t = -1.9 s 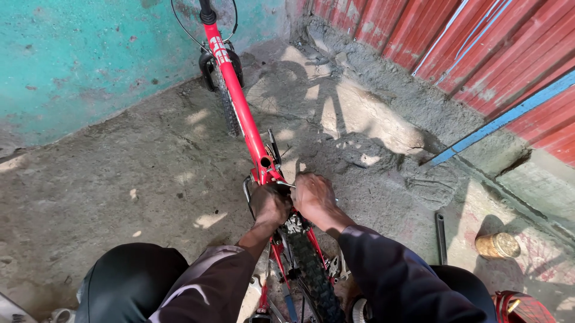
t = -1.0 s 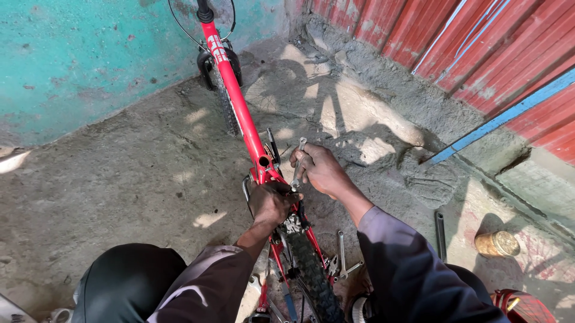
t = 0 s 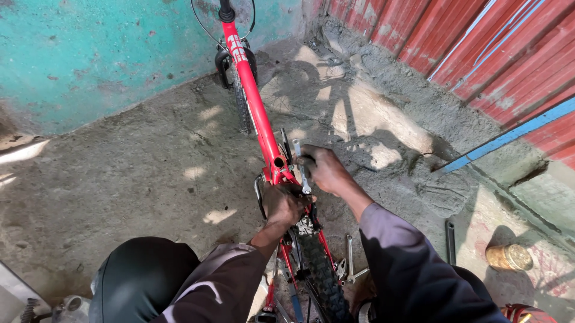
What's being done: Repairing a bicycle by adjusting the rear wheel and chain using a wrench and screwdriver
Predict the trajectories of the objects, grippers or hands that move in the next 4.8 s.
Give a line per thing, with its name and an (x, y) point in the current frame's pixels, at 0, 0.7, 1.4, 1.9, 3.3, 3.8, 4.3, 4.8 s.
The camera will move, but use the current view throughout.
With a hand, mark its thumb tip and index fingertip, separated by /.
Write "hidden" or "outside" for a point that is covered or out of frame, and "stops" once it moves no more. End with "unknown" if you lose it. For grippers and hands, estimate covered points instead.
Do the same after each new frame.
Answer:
red bicycle: (278, 163) (279, 162) (275, 163) (277, 160) (276, 163) (283, 161) (287, 160) (291, 158)
small silver combination wrench: (302, 168) (314, 164) (327, 192) (326, 202) (318, 214) (320, 207) (323, 205) (324, 205)
left hand: (265, 178)/(297, 183) (285, 182)/(301, 189) (308, 200)/(302, 195) (274, 175)/(300, 181) (271, 181)/(299, 188) (300, 187)/(303, 183) (295, 201)/(281, 192) (296, 198)/(287, 189)
right hand: (304, 161)/(296, 161) (314, 156)/(311, 157) (342, 198)/(335, 192) (330, 204)/(334, 211) (312, 207)/(318, 222) (304, 240)/(310, 211) (304, 229)/(320, 214) (313, 235)/(314, 207)

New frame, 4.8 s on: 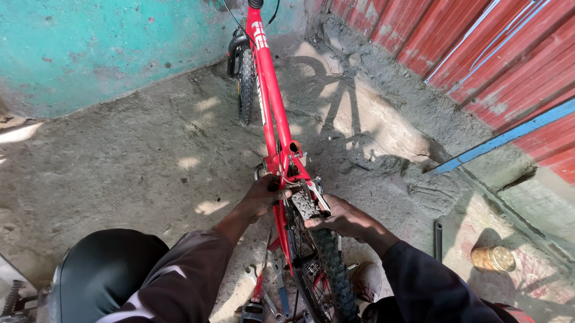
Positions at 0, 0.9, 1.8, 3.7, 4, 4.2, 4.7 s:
red bicycle: (289, 151) (292, 145) (282, 152) (271, 149) stops
small silver combination wrench: (320, 198) (328, 191) (327, 198) (323, 165) (324, 182) (320, 193) (319, 196)
left hand: (291, 191)/(283, 182) (258, 194)/(248, 187) (304, 150)/(292, 157) (287, 140)/(278, 156) (284, 142)/(279, 157) (285, 142)/(282, 159) (285, 144)/(283, 159)
right hand: (308, 227)/(310, 200) (318, 212)/(332, 204) (332, 193)/(320, 199) (325, 166)/(333, 171) (321, 184)/(326, 189) (315, 190)/(319, 209) (310, 193)/(314, 212)

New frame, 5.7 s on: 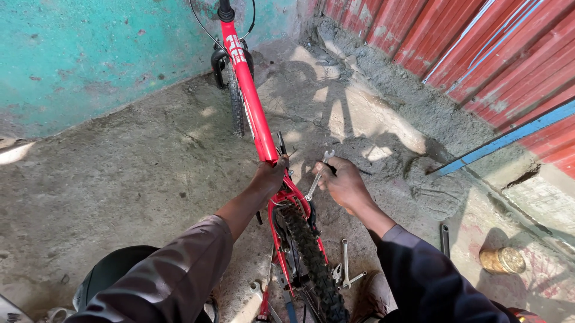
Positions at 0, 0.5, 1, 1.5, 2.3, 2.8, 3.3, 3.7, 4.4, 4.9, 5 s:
small silver combination wrench: (318, 177) (317, 172) (317, 178) (321, 177) (317, 212) (330, 181) (323, 188) (320, 177) (332, 223) stops
left hand: (288, 154)/(281, 166) (287, 155)/(278, 169) (286, 158)/(279, 170) (286, 157)/(277, 170) (282, 161)/(279, 174) (278, 160)/(271, 171) (281, 158)/(276, 169) (282, 161)/(275, 172) (281, 157)/(265, 157) (286, 156)/(270, 157) (286, 155)/(268, 154)
right hand: (321, 162)/(316, 170) (319, 164)/(316, 164) (322, 167)/(322, 163) (321, 195)/(331, 181) (308, 214)/(313, 225) (326, 187)/(316, 192) (310, 189)/(310, 196) (310, 197)/(322, 200) (343, 248)/(346, 247) (335, 295)/(345, 292) (329, 292)/(337, 293)

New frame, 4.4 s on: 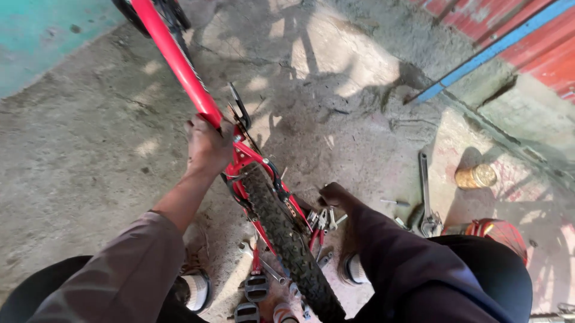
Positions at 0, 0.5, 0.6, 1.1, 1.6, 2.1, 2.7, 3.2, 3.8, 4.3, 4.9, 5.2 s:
red bicycle: (222, 131) (223, 129) (222, 126) (211, 122) (219, 132) (214, 134) (215, 132) stops
red-handled pliers: (338, 266) (317, 231) (317, 229) (329, 182) (318, 171) (292, 205) (290, 195) (296, 191) (302, 189) (303, 186) (301, 187) (306, 184)
left hand: (226, 120)/(208, 121) (229, 119)/(212, 122) (230, 117)/(210, 119) (240, 124)/(225, 115) (263, 174)/(259, 163) (254, 174)/(263, 162) (261, 173)/(264, 164) (262, 171)/(262, 164) stops
right hand: (320, 198)/(324, 197) (317, 242)/(327, 237) (312, 240)/(319, 239) (331, 183)/(329, 194) (334, 175)/(325, 179) (310, 198)/(298, 206) (307, 196)/(295, 198) (309, 184)/(304, 191) (310, 187)/(309, 192) (312, 197)/(313, 188) (304, 186)/(303, 194) (311, 183)/(312, 191)

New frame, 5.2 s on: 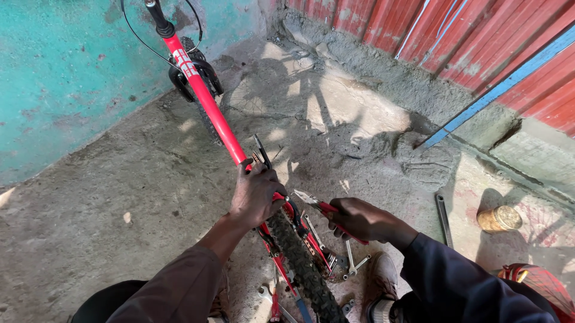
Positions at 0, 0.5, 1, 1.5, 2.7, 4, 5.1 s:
red-handled pliers: (322, 208) (317, 207) (318, 208) (315, 206) (317, 214) hidden (331, 265)
right hand: (328, 212)/(329, 220) (324, 215)/(327, 223) (327, 221)/(331, 218) (329, 222)/(326, 218) (325, 213)/(322, 224) (293, 204)/(293, 196) (287, 203)/(285, 205)

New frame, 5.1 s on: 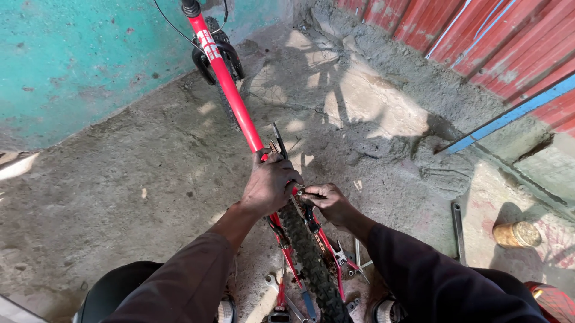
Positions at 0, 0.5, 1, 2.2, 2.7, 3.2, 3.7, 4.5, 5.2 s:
red bicycle: (263, 159) (263, 158) (264, 155) (267, 157) (267, 156) (267, 155) (263, 153) (236, 136) (225, 109)
left hand: (295, 186)/(296, 185) (294, 187)/(293, 186) (294, 178)/(296, 178) (296, 195)/(297, 190) (298, 193)/(298, 190) (298, 192)/(297, 190) (284, 158)/(297, 152) (255, 154)/(248, 158) (256, 134)/(236, 139)
right hand: (303, 196)/(300, 198) (303, 197)/(302, 190) (305, 193)/(303, 195) (306, 191)/(307, 193) (312, 195)/(312, 193) (310, 197)/(307, 193) (308, 203)/(312, 193) (317, 187)/(320, 183) outside

